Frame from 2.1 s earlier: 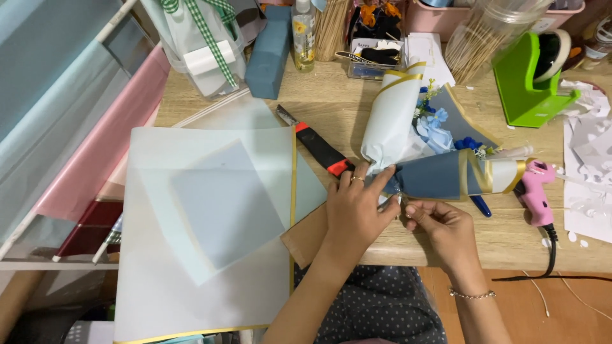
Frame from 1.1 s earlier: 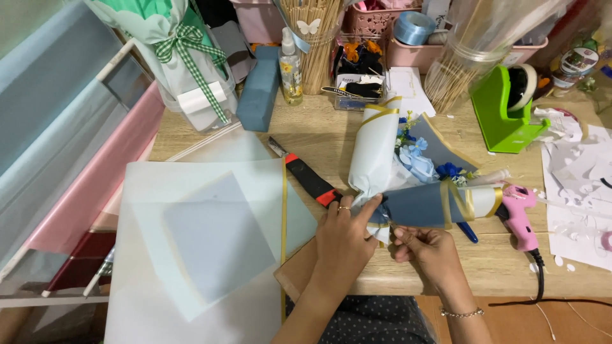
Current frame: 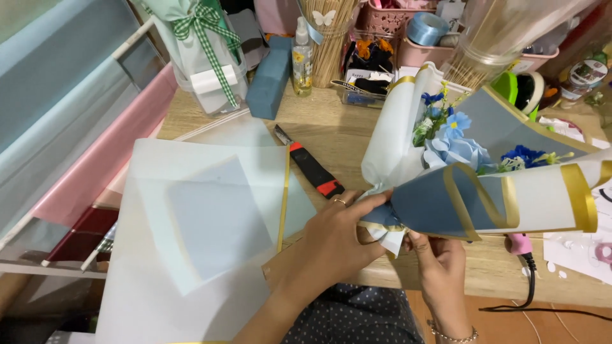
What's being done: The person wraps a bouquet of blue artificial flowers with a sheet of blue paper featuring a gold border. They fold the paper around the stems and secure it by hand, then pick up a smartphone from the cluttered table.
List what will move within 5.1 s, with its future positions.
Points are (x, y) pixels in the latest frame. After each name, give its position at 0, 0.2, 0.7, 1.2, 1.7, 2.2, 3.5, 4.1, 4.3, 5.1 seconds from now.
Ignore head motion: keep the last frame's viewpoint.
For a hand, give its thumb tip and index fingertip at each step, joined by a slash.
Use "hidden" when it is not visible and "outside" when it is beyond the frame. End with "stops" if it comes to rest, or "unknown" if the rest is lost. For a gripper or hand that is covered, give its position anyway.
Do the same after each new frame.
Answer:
blue flower bouquet in gold-edged paper: (442, 172) (454, 161) (416, 159) (398, 197) (393, 192) (393, 191) (389, 178) (390, 180) (390, 178) (394, 187)
left hand: (383, 240)/(391, 191) (381, 244)/(388, 188) (359, 232)/(371, 182) (353, 249)/(366, 210) (365, 258)/(364, 210) (363, 259)/(362, 212) (360, 264)/(360, 218) (363, 259)/(361, 212) (366, 260)/(357, 214) (371, 260)/(358, 212)
right hand: (414, 227)/(405, 247) (421, 226)/(418, 210) (396, 234)/(405, 240) (452, 268)/(450, 271) (424, 241)/(416, 229) (360, 198)/(373, 206) (353, 207)/(363, 218) (341, 199)/(328, 187) (325, 202)/(316, 175) (458, 258)/(459, 234)

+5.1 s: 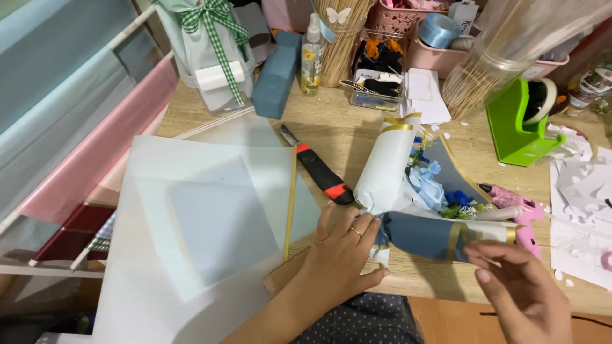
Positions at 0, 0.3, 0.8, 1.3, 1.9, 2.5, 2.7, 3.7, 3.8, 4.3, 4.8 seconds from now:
left hand: (387, 273)/(373, 223) (388, 252)/(376, 226) (378, 230)/(378, 223) (374, 229)/(377, 232) (375, 229)/(377, 234) (385, 249)/(384, 231) (383, 252)/(383, 232) (389, 255)/(387, 231) stops
right hand: (480, 274)/(480, 249) (460, 282)/(475, 240) (409, 251)/(416, 238) (431, 235)/(434, 247) (435, 235)/(439, 240) (453, 243)/(454, 240) (455, 226)/(451, 250) (486, 245)/(488, 238) (483, 244)/(478, 239) (480, 241)/(471, 243) (511, 252)/(511, 244)

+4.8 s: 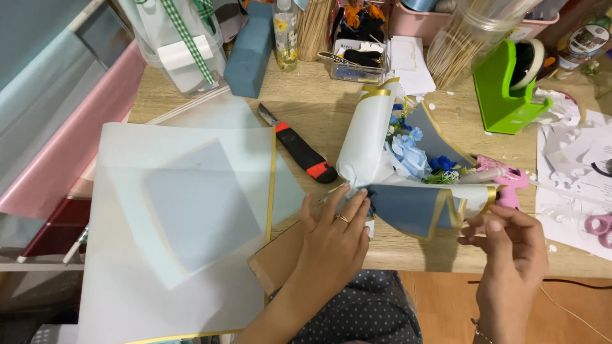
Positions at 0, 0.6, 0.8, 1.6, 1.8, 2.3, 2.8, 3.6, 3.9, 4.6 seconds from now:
strip of clear tape: hidden hidden hidden hidden hidden hidden hidden (508, 257) (452, 296) (369, 235)
left hand: (367, 225)/(369, 201) (350, 219)/(354, 192) (292, 204)/(295, 175) (200, 200)/(206, 179) (206, 199)/(213, 180) (205, 215)/(213, 191) (208, 227)/(216, 202) (417, 265)/(419, 219) (427, 264)/(416, 263) (362, 190)/(358, 198)
right hand: (493, 219)/(494, 211) (506, 208)/(510, 202) (568, 141)/(588, 129) (540, 86)/(573, 64) (562, 124)/(579, 100) (559, 157)/(572, 127) (531, 123)/(520, 120) (484, 226)/(461, 221) (430, 266)/(407, 253) (384, 271)/(378, 267)

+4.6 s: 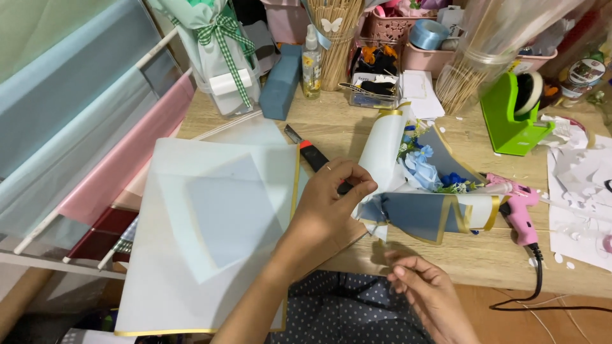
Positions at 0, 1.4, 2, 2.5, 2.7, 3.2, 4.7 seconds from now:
blue flower bouquet in gold-edged paper: (409, 182) (409, 184) (410, 186) (410, 187) (411, 186) (413, 184) (457, 172)
strip of clear tape: (381, 229) (386, 216) (385, 217) (384, 214) (384, 213) (385, 212) hidden
left hand: (373, 182)/(370, 190) (361, 180)/(349, 173) (361, 184)/(347, 177) (358, 185)/(346, 177) (357, 185)/(345, 178) (356, 183)/(344, 180) (370, 171)/(358, 178)
right hand: (396, 271)/(390, 267) (402, 250)/(401, 240) (401, 250)/(404, 240) (400, 247)/(401, 251) (401, 243)/(402, 239) (402, 240)/(403, 237) (423, 224)/(443, 187)

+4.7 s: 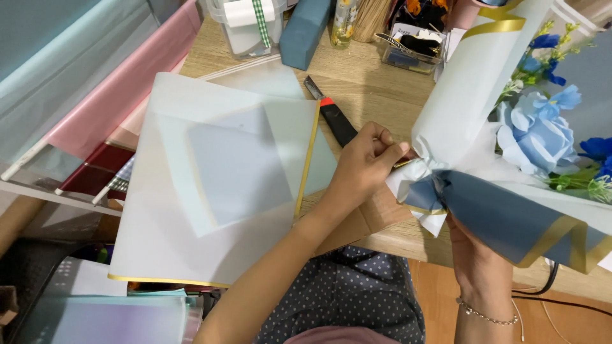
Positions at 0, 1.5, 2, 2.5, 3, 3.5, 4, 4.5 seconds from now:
blue flower bouquet in gold-edged paper: (502, 158) (518, 181) (488, 156) (427, 138) (422, 141) (428, 134) (340, 54) (346, 78)
left hand: (406, 143)/(389, 149) (417, 212)/(405, 215) (414, 188)/(415, 178) (384, 188)/(387, 184) (375, 209)/(387, 193) (381, 202)/(390, 206) (308, 117)/(289, 84) (298, 130)/(279, 106)
right hand: (454, 210)/(482, 172) (500, 239)/(494, 211) (466, 217)/(473, 194) (439, 214)/(430, 203) (432, 219)/(445, 175) (395, 212)/(385, 199) (471, 190)/(473, 183) (410, 178)/(414, 179)

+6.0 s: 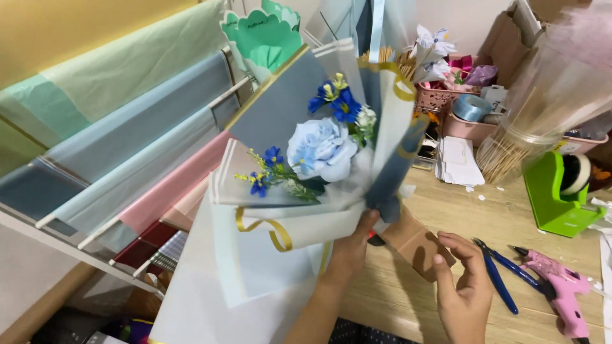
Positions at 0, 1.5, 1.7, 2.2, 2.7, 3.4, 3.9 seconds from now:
blue flower bouquet in gold-edged paper: (330, 167) (418, 300) (414, 302) (416, 308) (393, 210) (447, 227) (534, 191)
left hand: (372, 210)/(368, 194) (346, 312)/(366, 285) (341, 316)/(363, 286) (341, 322)/(362, 293) (373, 250)/(367, 222) (427, 265)/(400, 235) (562, 247)/(553, 198)
right hand: (439, 255)/(442, 241) (498, 223)/(490, 208) (476, 227)/(479, 231) (509, 246)/(492, 232) outside (587, 329)/(572, 323) outside

